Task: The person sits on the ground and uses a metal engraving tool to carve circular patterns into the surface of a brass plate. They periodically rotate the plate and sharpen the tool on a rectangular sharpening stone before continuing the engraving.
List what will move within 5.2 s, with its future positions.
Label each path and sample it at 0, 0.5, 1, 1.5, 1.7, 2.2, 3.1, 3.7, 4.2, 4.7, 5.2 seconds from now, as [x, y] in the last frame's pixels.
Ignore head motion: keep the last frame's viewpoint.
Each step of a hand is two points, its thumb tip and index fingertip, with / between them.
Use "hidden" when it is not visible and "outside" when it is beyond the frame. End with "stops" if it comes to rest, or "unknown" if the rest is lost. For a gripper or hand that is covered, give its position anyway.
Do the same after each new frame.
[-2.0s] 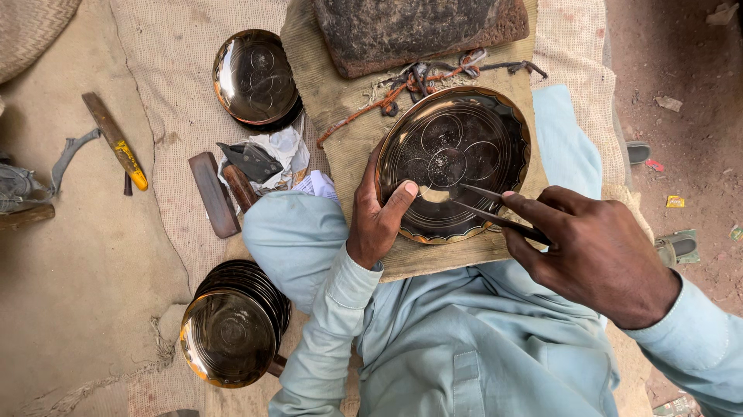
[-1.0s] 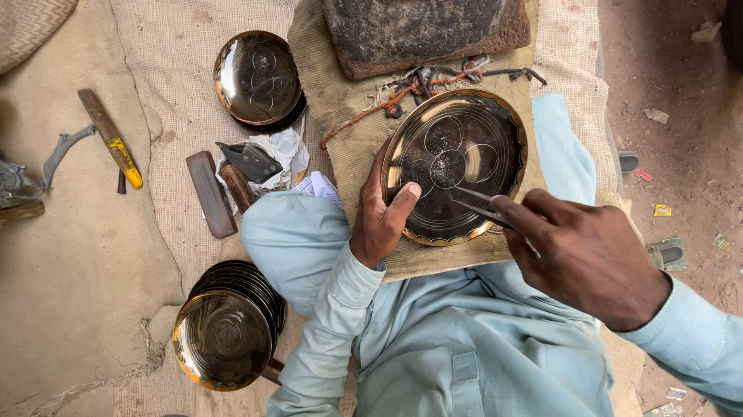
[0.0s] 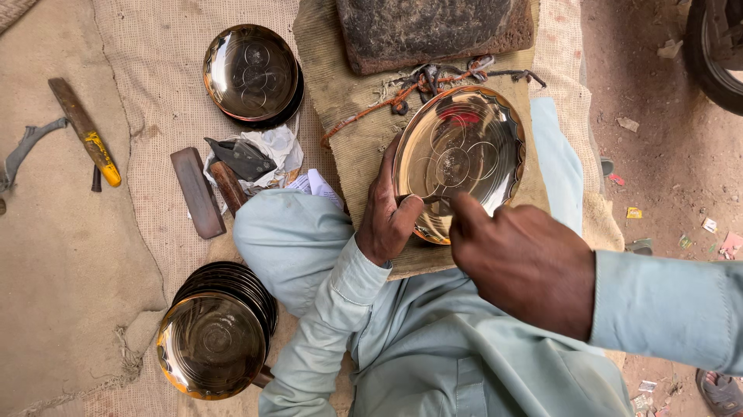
metal engraving divider: [445, 202] [473, 199] [488, 203] [510, 185] [530, 203] [583, 247] [574, 221] [585, 230] [562, 258] [530, 253] [526, 248]
shiny brass plate: [459, 164] [460, 165] [459, 164] [459, 164] [445, 152] [227, 108] [255, 76] stops
shiny brass plate: [211, 346] [211, 346] [211, 346] [211, 346] [211, 346] [211, 346] [211, 346] [240, 270] [456, 190] [452, 179] [452, 178]
left hand: [414, 200]/[411, 131] [414, 201]/[412, 132] [413, 200]/[412, 130] [412, 200]/[415, 129] [410, 199]/[401, 134] [218, 127]/[188, 118] [183, 328]/[152, 326] [238, 309]/[197, 276] [429, 234]/[428, 204] [428, 226]/[424, 195] [429, 226]/[424, 195]
right hand: [496, 253]/[492, 234] [534, 231]/[487, 205] [513, 216]/[538, 221] [507, 198]/[515, 201] [467, 223]/[485, 219] [585, 266]/[581, 236] [589, 240]/[574, 222] [592, 259]/[585, 227] [560, 280]/[566, 241] [527, 274]/[530, 234] [529, 273]/[528, 233]

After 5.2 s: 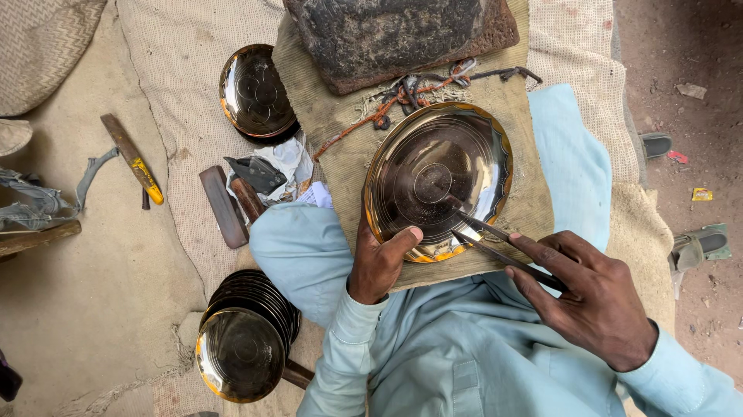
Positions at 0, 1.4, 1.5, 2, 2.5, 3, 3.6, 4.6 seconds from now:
metal engraving divider: [511, 254] [499, 225] [497, 225] [497, 225] [497, 226] [476, 219] [437, 214] [481, 208]
shiny brass plate: [438, 182] [434, 185] [434, 185] [434, 186] [434, 187] [434, 186] [425, 185] [422, 189]
left hand: [415, 232]/[410, 201] [414, 238]/[395, 178] [413, 238]/[396, 178] [414, 239]/[396, 177] [414, 239]/[398, 178] [414, 239]/[398, 179] [411, 240]/[389, 170] [406, 245]/[385, 170]
right hand: [515, 280]/[512, 238] [505, 248]/[502, 211] [503, 249]/[500, 213] [502, 250]/[496, 208] [502, 252]/[500, 208] [520, 248]/[489, 211] [477, 241]/[461, 223] [493, 229]/[477, 196]

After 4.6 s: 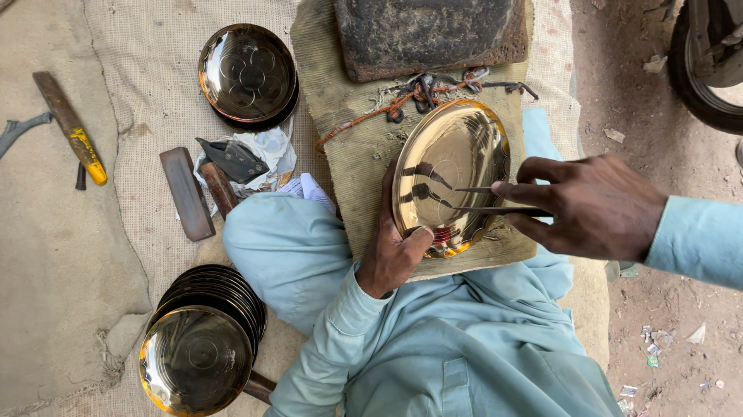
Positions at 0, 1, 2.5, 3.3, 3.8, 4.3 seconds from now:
metal engraving divider: [502, 203] [506, 186] [520, 240] [514, 207] [527, 212] [523, 212]
shiny brass plate: [452, 178] [454, 191] [476, 161] stops
left hand: [425, 234]/[409, 157] [420, 221]/[420, 154] [438, 192]/[401, 128] [441, 205]/[407, 126] stops
right hand: [515, 222]/[495, 191] [507, 207]/[522, 195] [528, 265]/[526, 226] [534, 226]/[513, 193] [536, 235]/[532, 194] [533, 236]/[530, 198]

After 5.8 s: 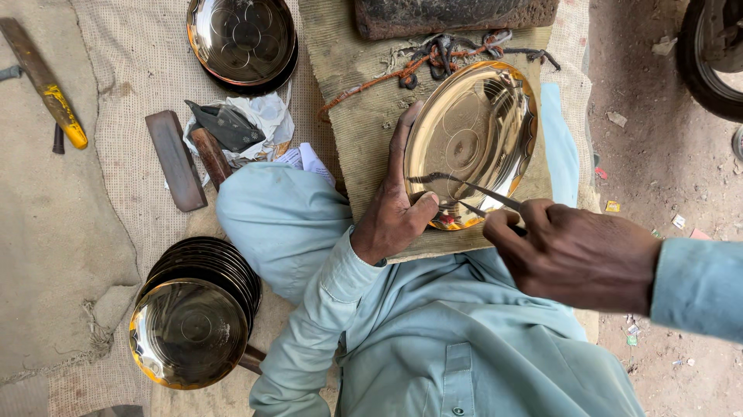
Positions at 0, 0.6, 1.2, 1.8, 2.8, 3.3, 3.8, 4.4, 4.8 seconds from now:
metal engraving divider: [497, 208] [516, 186] [516, 207] [522, 177] [527, 218] [516, 214] [493, 191] [526, 196] [524, 191]
left hand: [428, 200]/[410, 107] [426, 204]/[409, 107] [423, 200]/[407, 105] [428, 147]/[426, 66] [435, 134]/[436, 79] [431, 138]/[444, 87] [434, 138]/[439, 88] stops
right hand: [539, 242]/[534, 224] [521, 209]/[512, 169] [509, 190]/[538, 226] [544, 201]/[537, 174] [541, 246]/[532, 205] [540, 247]/[528, 210] [542, 204]/[520, 184] [534, 216]/[526, 182] [529, 211]/[534, 177]

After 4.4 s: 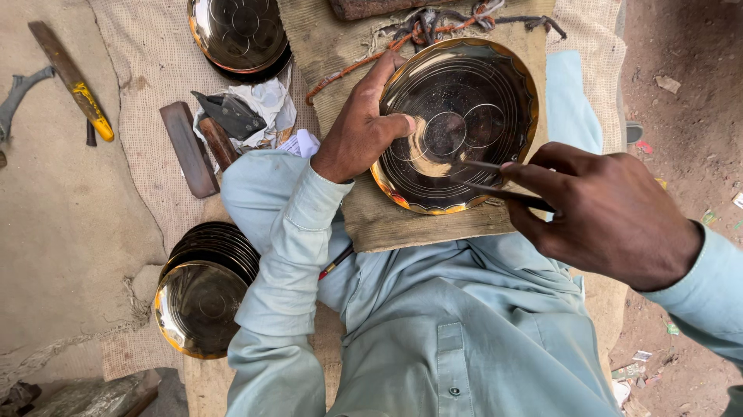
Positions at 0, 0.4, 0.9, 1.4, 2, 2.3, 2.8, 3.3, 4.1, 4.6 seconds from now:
metal engraving divider: [506, 185] [504, 180] [501, 180] [500, 178] [463, 171] [435, 161] [460, 184] [494, 167] [511, 144] [553, 141]
shiny brass plate: [454, 125] [453, 127] [451, 129] [451, 129] [449, 125] [447, 125] [445, 125] [445, 126] [447, 124] [438, 141]
left hand: [410, 125]/[418, 74] [410, 127]/[418, 79] [408, 128]/[418, 79] [409, 126]/[410, 59] [406, 167]/[413, 96] [403, 164]/[412, 94] [401, 165]/[413, 95] [404, 166]/[415, 100] [404, 163]/[417, 97] [405, 156]/[339, 100]
right hand: [513, 207]/[508, 171] [509, 201]/[516, 166] [506, 202]/[514, 167] [510, 196]/[514, 162] [508, 211]/[482, 166] [483, 207]/[462, 168] [493, 238]/[485, 217] [503, 193]/[501, 152] [484, 162]/[503, 163] [554, 167]/[575, 139]

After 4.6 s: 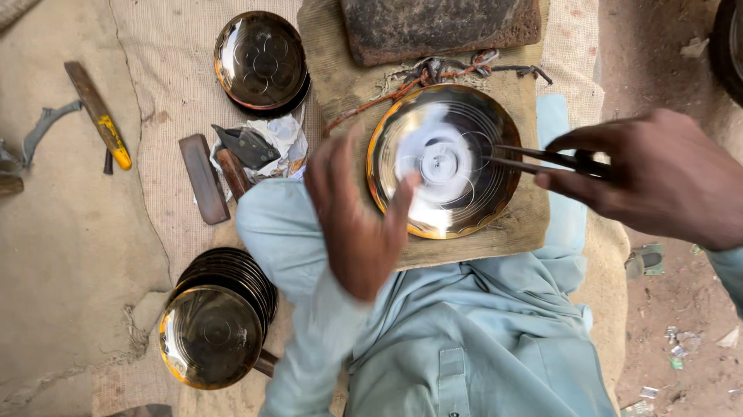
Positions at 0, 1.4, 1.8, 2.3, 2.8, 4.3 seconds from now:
metal engraving divider: [546, 162] [533, 200] [516, 229] [501, 227] [491, 212] [502, 203]
shiny brass plate: [443, 161] [444, 160] [454, 150] stops
left hand: [414, 176]/[356, 127] [399, 182]/[381, 175] [425, 185]/[388, 136] [428, 187]/[404, 145] [427, 188]/[398, 140] [428, 187]/[399, 135]
right hand: [548, 186]/[565, 160] [542, 232]/[546, 186] [521, 258]/[523, 213] [507, 254]/[506, 211] [508, 245]/[496, 199] [504, 224]/[506, 183]

